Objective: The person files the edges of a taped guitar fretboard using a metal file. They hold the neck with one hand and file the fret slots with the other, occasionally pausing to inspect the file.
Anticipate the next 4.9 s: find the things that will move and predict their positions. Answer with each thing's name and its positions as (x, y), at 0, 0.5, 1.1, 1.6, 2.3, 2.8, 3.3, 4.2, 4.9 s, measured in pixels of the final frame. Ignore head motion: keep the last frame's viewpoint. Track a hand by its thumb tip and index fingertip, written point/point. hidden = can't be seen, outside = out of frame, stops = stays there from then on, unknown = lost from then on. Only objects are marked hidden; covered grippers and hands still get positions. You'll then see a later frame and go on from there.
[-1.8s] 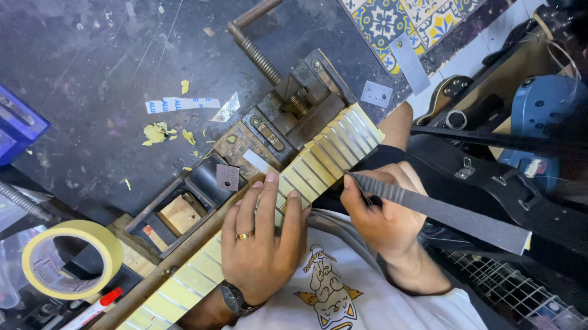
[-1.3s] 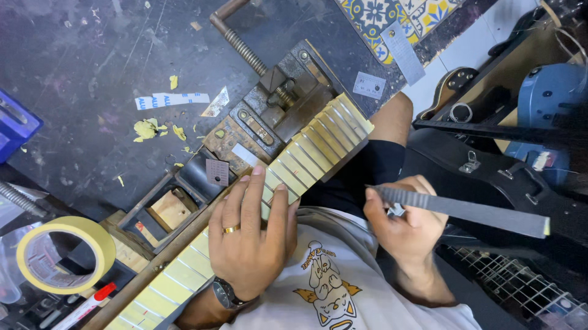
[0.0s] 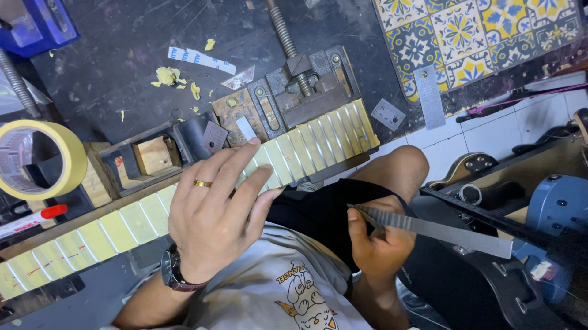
long gray file with abrasive strip: (430, 230) (436, 226) (440, 236) (419, 242) (404, 235) (433, 200) (427, 216) (419, 257) (371, 301)
left hand: (278, 186)/(266, 172) (276, 187)/(264, 172) (275, 189)/(264, 172) (270, 186)/(261, 170) (265, 182)/(259, 167) (264, 182)/(258, 164) (263, 171)/(261, 165) (278, 182)/(266, 165) (293, 261)/(297, 226)
right hand: (353, 206)/(354, 214) (360, 205)/(362, 213) (364, 199)/(364, 201) (340, 179)/(350, 184) (328, 167)/(337, 184) (332, 161)/(346, 173) (334, 163)/(343, 177) (337, 221)/(340, 229) (304, 238)/(311, 236)

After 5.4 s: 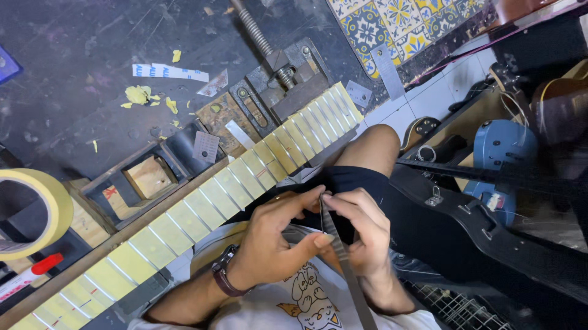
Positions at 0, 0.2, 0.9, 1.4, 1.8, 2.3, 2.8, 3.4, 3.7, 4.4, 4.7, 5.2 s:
long gray file with abrasive strip: (345, 264) (362, 269) (300, 248) (382, 193) (367, 179) (353, 250) (343, 250) (351, 246) (346, 232) (385, 213) (392, 223) (392, 247)
left hand: (325, 239)/(325, 189) (320, 237)/(322, 198) (294, 210)/(304, 186) (298, 208)/(321, 197) (309, 207)/(317, 205) (306, 202)/(315, 204) (306, 218)/(315, 206) (305, 224)/(318, 196) (306, 229)/(321, 184) (320, 208)/(318, 209) (324, 208)/(329, 211) (323, 226)/(324, 229)
right hand: (319, 236)/(327, 198) (332, 260)/(323, 208) (291, 223)/(302, 194) (350, 197)/(325, 201) (343, 192)/(327, 207) (313, 211)/(317, 205) (320, 210)/(319, 203) (323, 206)/(321, 197) (309, 206)/(319, 184) (320, 220)/(329, 208) (330, 216)/(333, 213) (335, 229)/(333, 221)

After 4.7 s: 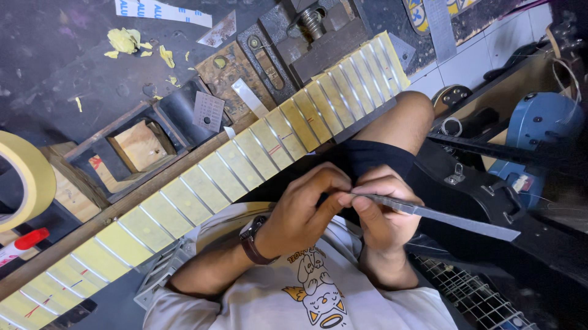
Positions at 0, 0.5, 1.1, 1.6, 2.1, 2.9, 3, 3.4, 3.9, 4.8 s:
long gray file with abrasive strip: (430, 215) (429, 244) (438, 244) (448, 203) (439, 183) (435, 177) (433, 171) (435, 181) (395, 164) (386, 148)
left hand: (347, 190)/(353, 193) (345, 214)/(345, 215) (345, 240)/(349, 235) (252, 174)/(234, 151) (271, 172)/(250, 147) (277, 172)/(254, 149) (278, 173)/(255, 146) (278, 172)/(256, 142) (278, 169)/(259, 140) (281, 171)/(261, 141)
right hand: (353, 200)/(355, 194) (359, 216)/(356, 205) (351, 250)/(358, 235) (357, 150)/(355, 150) (347, 122)/(354, 130) (340, 110)/(352, 116) (341, 104)/(349, 111) (346, 112)/(354, 120) (327, 87)/(339, 92) (322, 71)/(336, 70)

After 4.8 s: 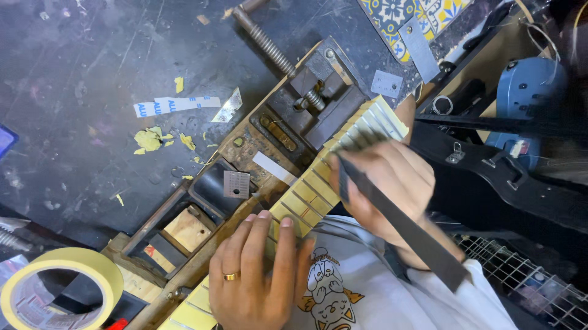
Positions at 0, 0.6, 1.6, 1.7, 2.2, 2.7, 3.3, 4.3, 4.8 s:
long gray file with abrasive strip: (399, 220) (408, 222) (430, 243) (408, 226) (384, 186) (428, 221) (410, 206) (414, 209) (436, 254)
right hand: (330, 158)/(342, 155) (334, 165)/(346, 165) (361, 177)/(363, 188) (344, 167)/(350, 177) (328, 139)/(335, 150) (342, 160)/(352, 169) (328, 148)/(339, 158) (334, 151)/(342, 156) (362, 180)/(369, 181)

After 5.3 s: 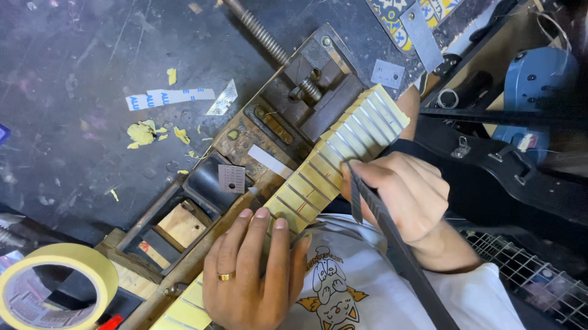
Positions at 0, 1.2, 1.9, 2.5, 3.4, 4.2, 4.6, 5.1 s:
long gray file with abrasive strip: (402, 252) (398, 259) (430, 251) (396, 229) (435, 232) (435, 212) (446, 215) (433, 212)
right hand: (344, 165)/(354, 169) (352, 187)/(359, 182) (354, 184)/(362, 180) (332, 151)/(345, 157) (345, 168)/(357, 171) (342, 162)/(355, 168) (351, 168)/(364, 170) (345, 157)/(358, 159)

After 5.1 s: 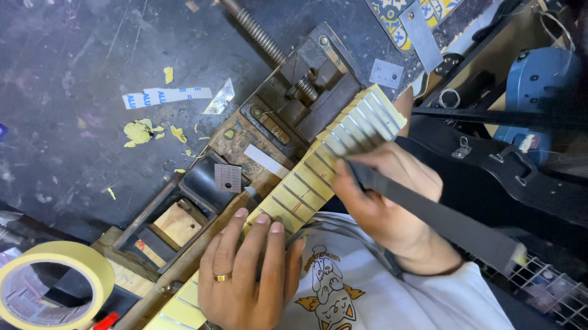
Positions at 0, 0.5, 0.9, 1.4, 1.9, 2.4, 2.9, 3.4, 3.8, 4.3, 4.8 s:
long gray file with abrasive strip: (427, 214) (459, 241) (427, 238) (431, 197) (401, 161) (373, 173) (411, 194) (428, 201) (389, 174) (413, 190) (411, 188)
right hand: (339, 158)/(352, 160) (369, 176)/(379, 179) (354, 174)/(361, 177) (340, 169)/(351, 166) (322, 147)/(336, 154) (338, 149)/(334, 145) (334, 162)/(345, 164) (340, 166)/(354, 161) (322, 150)/(334, 152) (343, 163)/(347, 169) (342, 164)/(349, 170)

